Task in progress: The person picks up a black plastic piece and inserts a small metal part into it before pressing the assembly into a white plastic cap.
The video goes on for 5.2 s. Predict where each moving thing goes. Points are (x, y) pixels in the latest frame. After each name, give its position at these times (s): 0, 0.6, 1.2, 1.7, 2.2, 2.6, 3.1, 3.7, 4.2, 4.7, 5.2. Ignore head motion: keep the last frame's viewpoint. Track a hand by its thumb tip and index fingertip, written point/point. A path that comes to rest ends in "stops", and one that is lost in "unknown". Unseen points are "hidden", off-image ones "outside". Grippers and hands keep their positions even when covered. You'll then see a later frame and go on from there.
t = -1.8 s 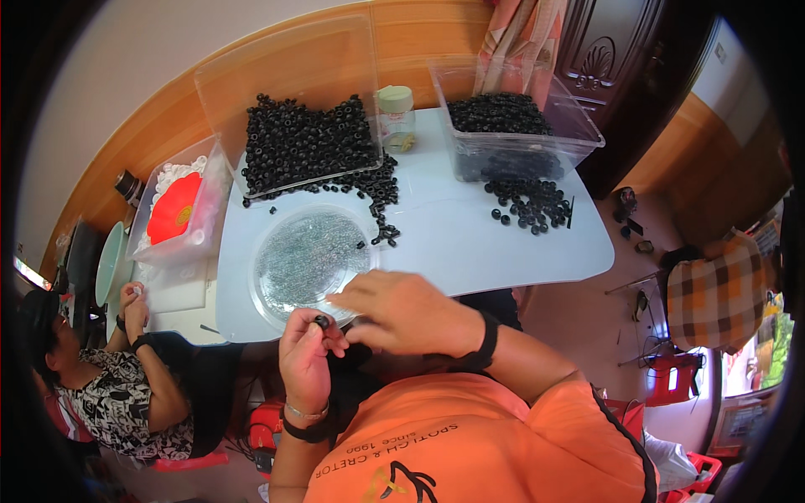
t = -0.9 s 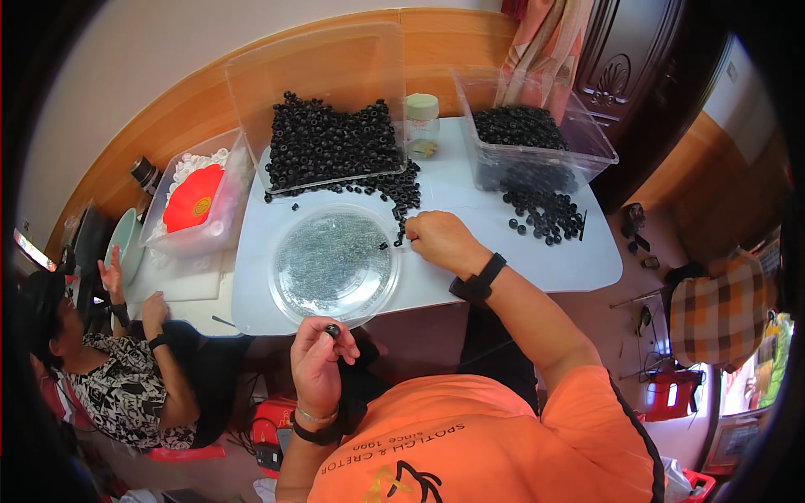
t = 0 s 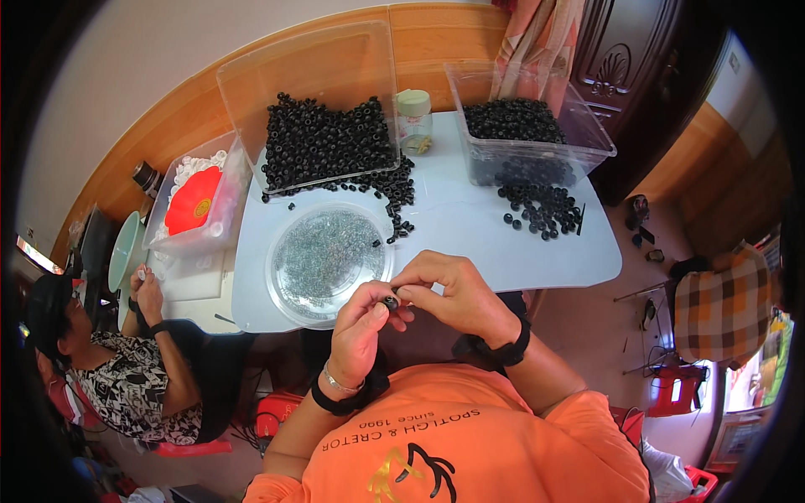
small black plastic insert: (395, 289) (400, 283) (389, 295) (399, 304) (399, 309) (406, 303) hidden hidden hidden hidden hidden
round black plastic cap: (508, 218) (508, 218) (508, 218) (508, 218) (508, 218) (508, 218) (508, 218) (488, 218) (424, 269) (351, 324) (344, 316)
left hand: (383, 304)/(395, 301) (385, 304)/(398, 300) (382, 304)/(392, 305) (386, 303)/(403, 309) (384, 307)/(409, 321) (385, 306)/(410, 320) (378, 311)/(399, 320) (381, 313)/(400, 322) (376, 319)/(394, 318) (341, 325)/(359, 327) (336, 318)/(352, 318)
right hand: (407, 294)/(397, 284) (410, 284)/(405, 275) (399, 308)/(394, 290) (402, 314)/(397, 292) (403, 315)/(402, 298) (415, 304)/(417, 285) (515, 178)/(515, 171) (486, 232)/(485, 218) (387, 332)/(387, 317) (362, 282)/(358, 276) (350, 271)/(351, 271)

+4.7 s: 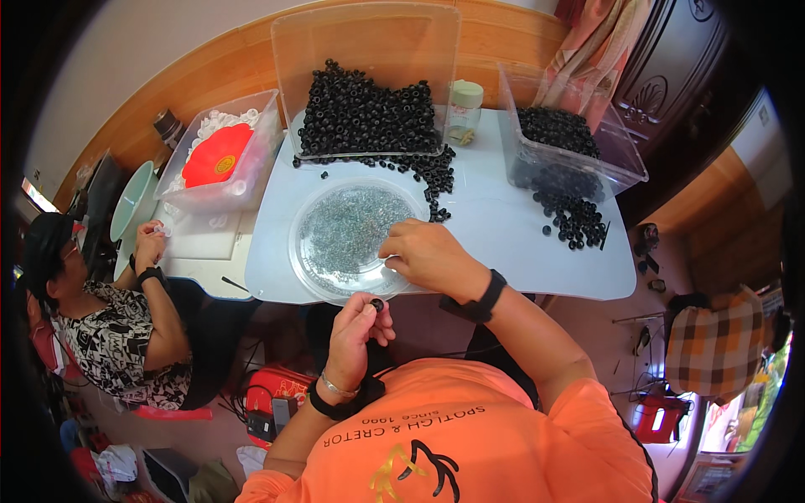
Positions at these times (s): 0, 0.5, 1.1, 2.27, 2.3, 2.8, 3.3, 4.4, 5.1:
round black plastic cap: (376, 304) (372, 296) (392, 286) (376, 292) (375, 292) (394, 294) (399, 295) hidden (407, 297)
small black plastic insert: (416, 224) (416, 224) (416, 224) hidden hidden (400, 280) (408, 288) hidden (410, 294)
left hand: (368, 304)/(384, 308) (365, 296)/(380, 299) (383, 285)/(397, 290) (366, 293)/(383, 292) (366, 293)/(383, 291) (384, 293)/(402, 293) (388, 291)/(405, 297) (395, 286)/(421, 292) (397, 290)/(415, 295)
right hand: (393, 263)/(390, 256) (384, 249)/(383, 250) (398, 279)/(395, 279) (414, 225)/(414, 219) (414, 225)/(415, 219) (409, 279)/(402, 274) (419, 291)/(409, 283) (416, 306)/(409, 287) (417, 305)/(410, 286)

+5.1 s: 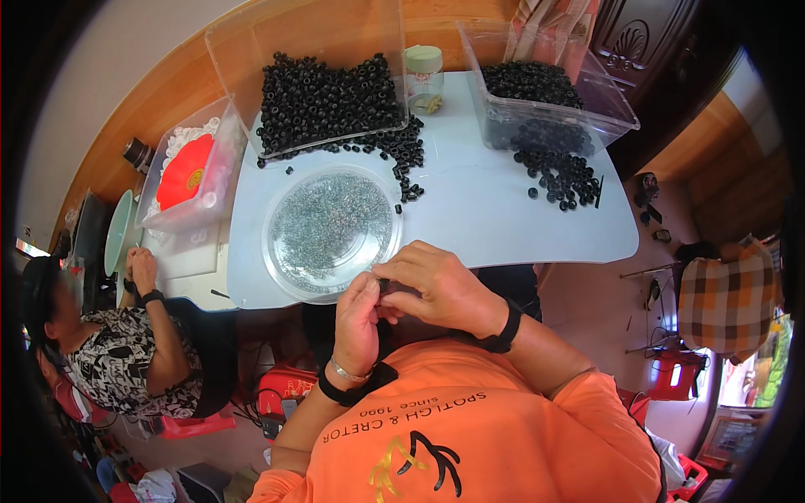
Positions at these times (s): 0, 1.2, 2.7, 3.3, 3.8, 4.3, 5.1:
round black plastic cap: (382, 287) (391, 298) (385, 297) (390, 308) (388, 302) (390, 299) (394, 300)
small black plastic insert: (384, 284) hidden (384, 288) (391, 294) (389, 300) (392, 296) (397, 299)
left hand: (372, 280)/(393, 282) (379, 292)/(399, 292) (375, 296)/(392, 298) (384, 308)/(395, 311) (376, 299)/(399, 287) (379, 290)/(402, 283) (379, 294)/(407, 305)
right hand: (394, 294)/(382, 276) (400, 300)/(388, 287) (396, 284)/(379, 283) (401, 291)/(386, 288) (393, 313)/(377, 294) (395, 309)/(377, 283) (398, 307)/(392, 287)

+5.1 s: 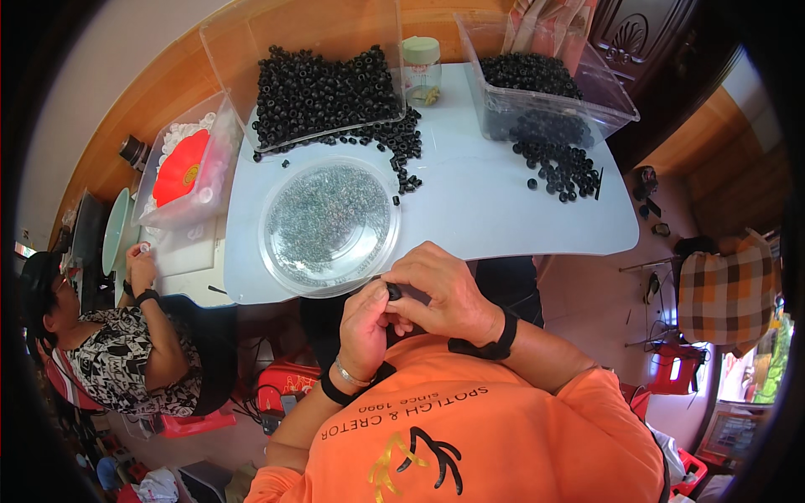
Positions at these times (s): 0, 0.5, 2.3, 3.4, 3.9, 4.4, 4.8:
left hand: (376, 286)/(405, 296) (379, 281)/(409, 285) (447, 234)/(447, 255) (447, 233)/(443, 254) (412, 252)/(412, 268) (392, 268)/(399, 276) (385, 295)/(398, 307)
right hand: (396, 299)/(390, 278) (397, 297)/(394, 280) (485, 78)/(492, 82) (466, 83)/(470, 83) (401, 106)/(406, 101) (338, 171)/(345, 161) (376, 218)/(379, 212)

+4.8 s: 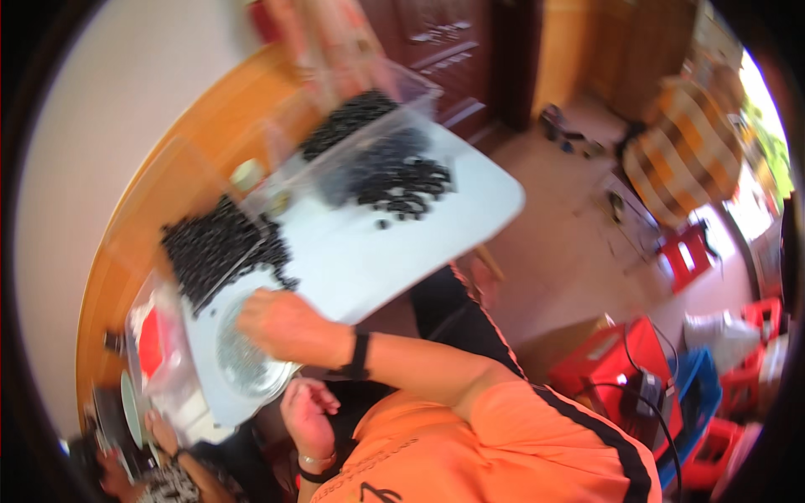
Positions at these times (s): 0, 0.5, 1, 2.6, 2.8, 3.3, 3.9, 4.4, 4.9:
small black plastic insert: hidden (280, 310) hidden hidden (234, 358) (228, 353) (241, 352) stops
round black plastic cap: (381, 224) (381, 224) (381, 224) (381, 224) (381, 224) (382, 219) (292, 332) (280, 380) (271, 394)
left hand: (301, 385)/(320, 389) (249, 407)/(266, 405) (262, 399)/(277, 392) (279, 375)/(293, 371) (223, 364)/(233, 363) (219, 357)/(227, 358) (264, 352)/(280, 345) (280, 376)/(297, 369) (275, 393)/(290, 383)
right hand: (257, 335)/(256, 331) (309, 238)/(307, 232) (290, 306)/(295, 297) (290, 377)/(281, 371) (270, 355)/(257, 341) (390, 226)/(389, 218) (308, 334)/(290, 322) (288, 383)/(276, 375) (279, 394)/(264, 387)

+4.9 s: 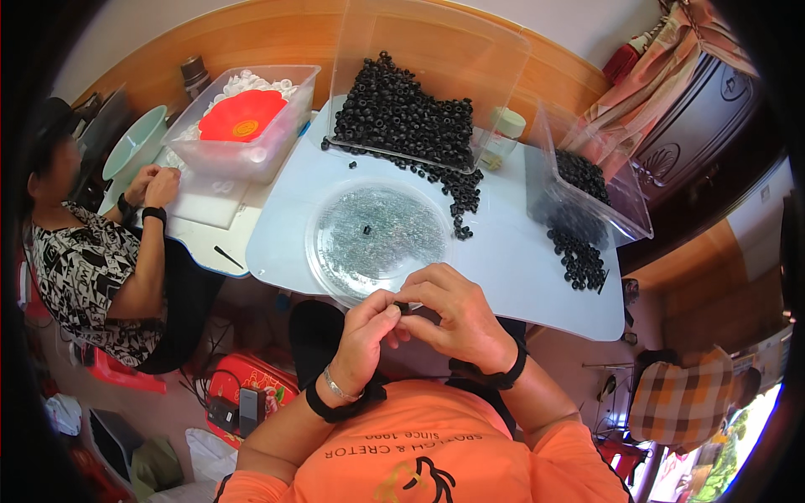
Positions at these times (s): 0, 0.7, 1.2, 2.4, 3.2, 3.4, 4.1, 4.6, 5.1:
small black plastic insert: (366, 229) (366, 229) (366, 229) (366, 229) hidden hidden (414, 240) (425, 265) (420, 272)
round black plastic cap: (401, 307) (353, 308) (362, 293) (378, 307) (355, 298) (364, 303) (409, 266) (434, 275) (430, 279)
left hand: (394, 306)/(411, 309) (348, 306)/(362, 312) (356, 295)/(369, 298) (374, 311)/(384, 308) (350, 299)/(364, 299) (357, 303)/(368, 300) (383, 263)/(398, 268) (406, 270)/(416, 277) (405, 274)/(414, 281)
right hand: (409, 314)/(405, 297) (387, 247)/(385, 242) (394, 237)/(402, 248) (380, 279)/(393, 277) (369, 224)/(375, 219) (371, 219)/(376, 215) (420, 239)/(403, 232) (431, 265)/(415, 256) (427, 272)/(412, 266)

